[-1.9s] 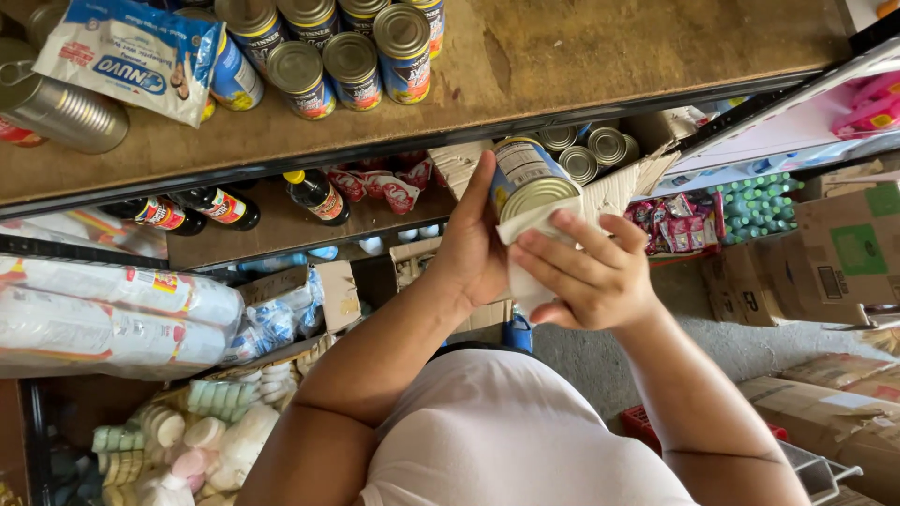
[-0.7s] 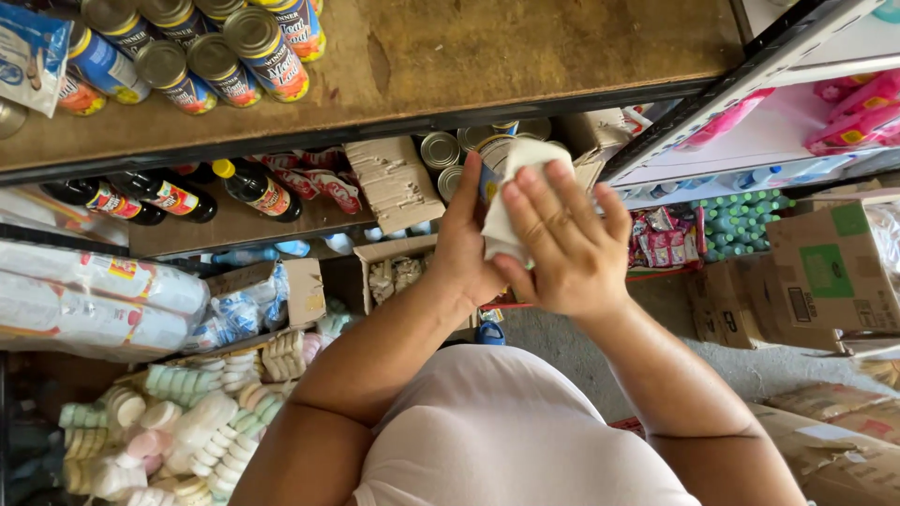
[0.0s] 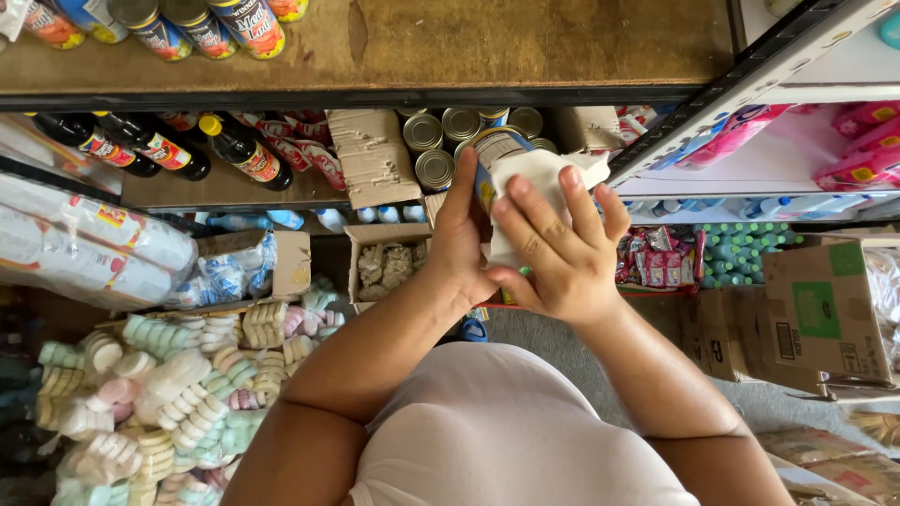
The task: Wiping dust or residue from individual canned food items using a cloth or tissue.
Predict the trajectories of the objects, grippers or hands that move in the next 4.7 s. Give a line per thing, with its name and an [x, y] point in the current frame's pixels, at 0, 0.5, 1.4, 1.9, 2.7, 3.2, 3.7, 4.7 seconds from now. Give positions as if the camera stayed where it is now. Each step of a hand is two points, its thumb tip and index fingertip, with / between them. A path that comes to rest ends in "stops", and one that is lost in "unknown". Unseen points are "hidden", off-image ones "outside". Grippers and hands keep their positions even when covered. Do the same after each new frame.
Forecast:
blue-labelled can with gold lid: [502, 162] [480, 173] [392, 163] [412, 158] [440, 218] [526, 228] [569, 214] [491, 207]
white tissue: [541, 190] [547, 261] [395, 178] [452, 163] [463, 155] [560, 246] [607, 178] [522, 200]
left hand: [464, 145]/[519, 169] [422, 141]/[472, 151] [351, 130]/[416, 152] [377, 142]/[418, 146] [456, 272]/[429, 147] [531, 237]/[534, 193] [565, 235]/[604, 172] [513, 239]/[518, 175]
right hand: [483, 274]/[492, 206] [592, 192]/[586, 190] [380, 222]/[378, 164] [386, 257]/[467, 161] [554, 245]/[471, 173] [580, 231]/[540, 230] [614, 280]/[615, 167] [516, 340]/[512, 207]

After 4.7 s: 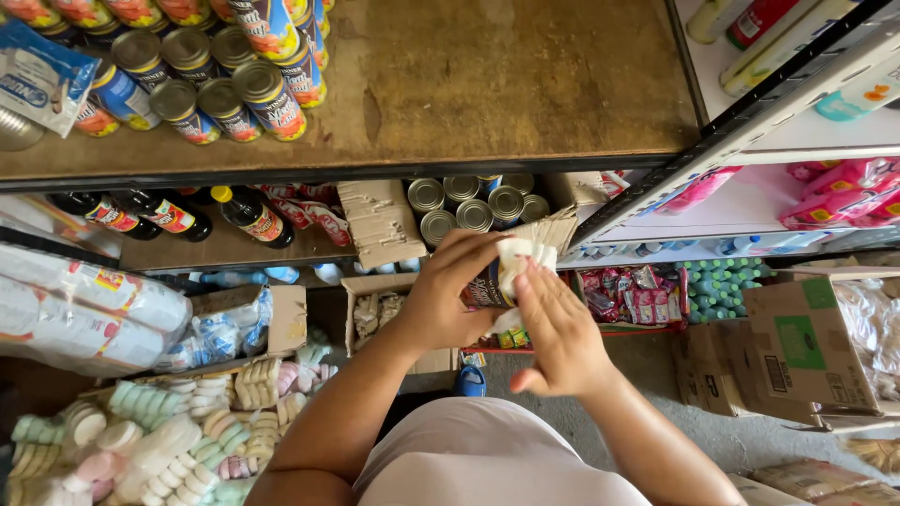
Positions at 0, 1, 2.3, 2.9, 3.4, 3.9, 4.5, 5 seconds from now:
blue-labelled can with gold lid: [492, 278] [356, 250] [388, 275] [532, 266] [612, 291] [568, 229] [587, 245] [595, 250]
white tissue: [520, 271] [378, 241] [399, 226] [557, 258] [572, 212] [616, 219] [632, 191] [628, 194]
left hand: [514, 307]/[516, 250] [377, 277]/[375, 221] [409, 313]/[423, 255] [535, 323]/[543, 234] [621, 328]/[614, 250] [551, 232]/[561, 198] [585, 252]/[584, 202] [564, 235]/[590, 205]
right hand: [523, 406]/[511, 277] [342, 361]/[374, 241] [357, 337]/[410, 219] [606, 326]/[562, 282] [667, 322]/[612, 246] [598, 282]/[593, 238] [666, 289]/[650, 187] [690, 291]/[641, 193]

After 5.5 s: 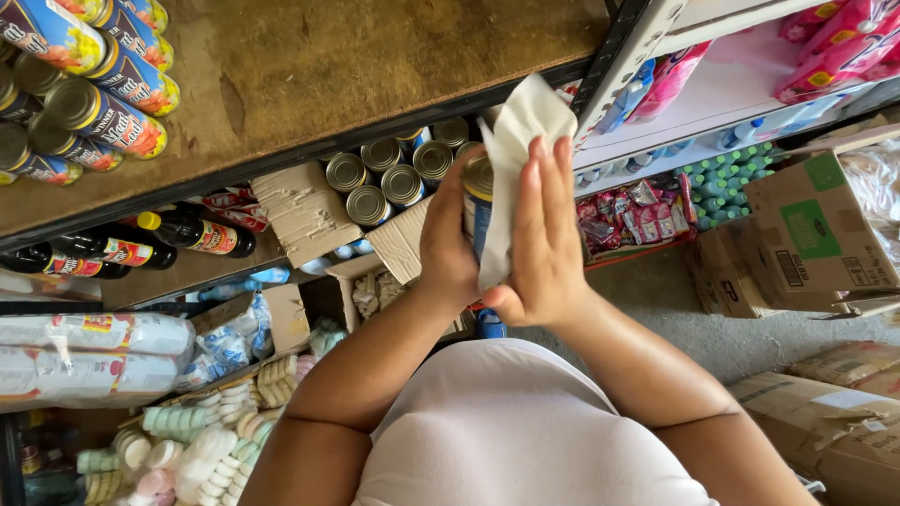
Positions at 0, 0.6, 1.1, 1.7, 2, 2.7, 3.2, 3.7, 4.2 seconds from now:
blue-labelled can with gold lid: [481, 204] [511, 219] [511, 219] [508, 211] [497, 214] [394, 293] [327, 242] outside outside
white tissue: [517, 162] [477, 155] [523, 159] [523, 148] [511, 160] [422, 195] [472, 279] [583, 239] [611, 368]
left hand: [453, 186]/[497, 149] [468, 202]/[505, 160] [472, 186]/[522, 186] [470, 184]/[510, 157] [525, 224]/[493, 163] [448, 331]/[454, 228] [397, 253]/[382, 185] [357, 5]/outside outside
right hand: [494, 296]/[529, 161] [574, 175]/[511, 125] [578, 178]/[561, 99] [550, 201]/[559, 122] [534, 213]/[550, 139] [491, 220]/[485, 183] [503, 214]/[476, 220] [619, 247]/[601, 238] [638, 368]/[627, 373]

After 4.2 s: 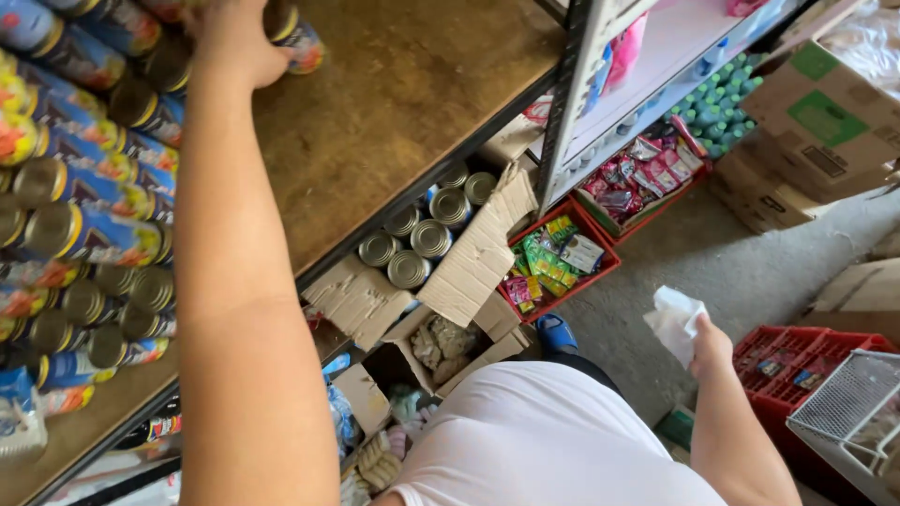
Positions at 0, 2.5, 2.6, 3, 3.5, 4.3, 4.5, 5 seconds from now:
blue-labelled can with gold lid: [292, 37] hidden [269, 36] stops
white tissue: [675, 323] [653, 269] [644, 246] [615, 209] [643, 231] [621, 203] [591, 204] [504, 253]
blue-labelled can with gold lid: [450, 208] [450, 208] [450, 208] [450, 208] [440, 206] [439, 204] [451, 224] [461, 272]
right hand: [701, 314]/[692, 321] [675, 247]/[665, 258] [672, 229]/[654, 237] [648, 194]/[620, 198] [679, 213]/[648, 216] [659, 183]/[625, 190] [634, 182]/[600, 192] [531, 302]/[500, 276]

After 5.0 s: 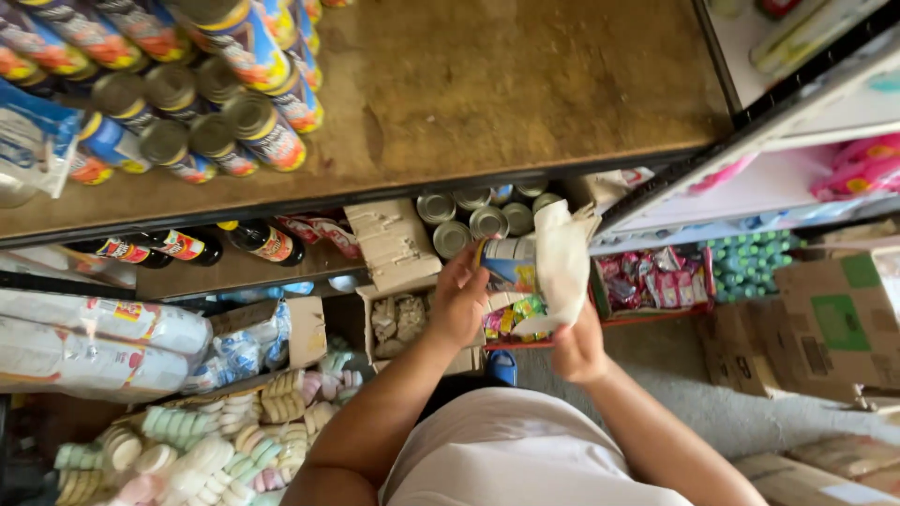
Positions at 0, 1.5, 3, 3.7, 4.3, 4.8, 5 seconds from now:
white tissue: [560, 267] [400, 263] [559, 277] [609, 267] [622, 276] [623, 285] [609, 287]
blue-labelled can with gold lid: [509, 264] [354, 310] [537, 331] [584, 291] [612, 311] [620, 344] [602, 348]
left hand: [488, 266]/[495, 237] [384, 341]/[362, 279] [565, 360]/[547, 287] [629, 311]/[580, 254] [649, 345]/[601, 270] [658, 379]/[614, 300] [639, 388]/[594, 311]
right hand: [563, 325]/[542, 286] [447, 293]/[429, 221] [575, 323]/[595, 303] [627, 323]/[670, 264] [696, 300]/[656, 232] [712, 283]/[659, 223] [725, 307]/[689, 231]

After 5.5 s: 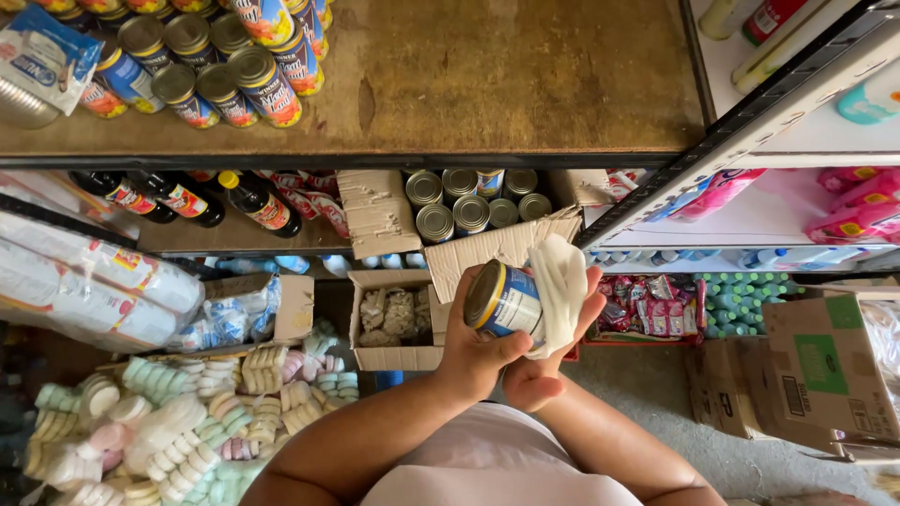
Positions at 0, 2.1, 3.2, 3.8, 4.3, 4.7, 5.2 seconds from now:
white tissue: [558, 291] [375, 256] [363, 217] [393, 233] [475, 195] [531, 203] [567, 203]
blue-labelled can with gold lid: [505, 301] [365, 226] [352, 233] [385, 241] [464, 261] [532, 271] [580, 268]
left hand: [534, 343]/[508, 272] [321, 256]/[354, 252] [353, 258]/[381, 216] [371, 227]/[415, 205] [457, 247]/[488, 219] [522, 253]/[551, 237] [583, 266]/[585, 236]
right hand: [523, 332]/[602, 316] [356, 298]/[384, 251] [382, 275]/[406, 215] [404, 266]/[437, 202] [501, 252]/[528, 186] [572, 261]/[585, 195] [602, 270]/[608, 203]

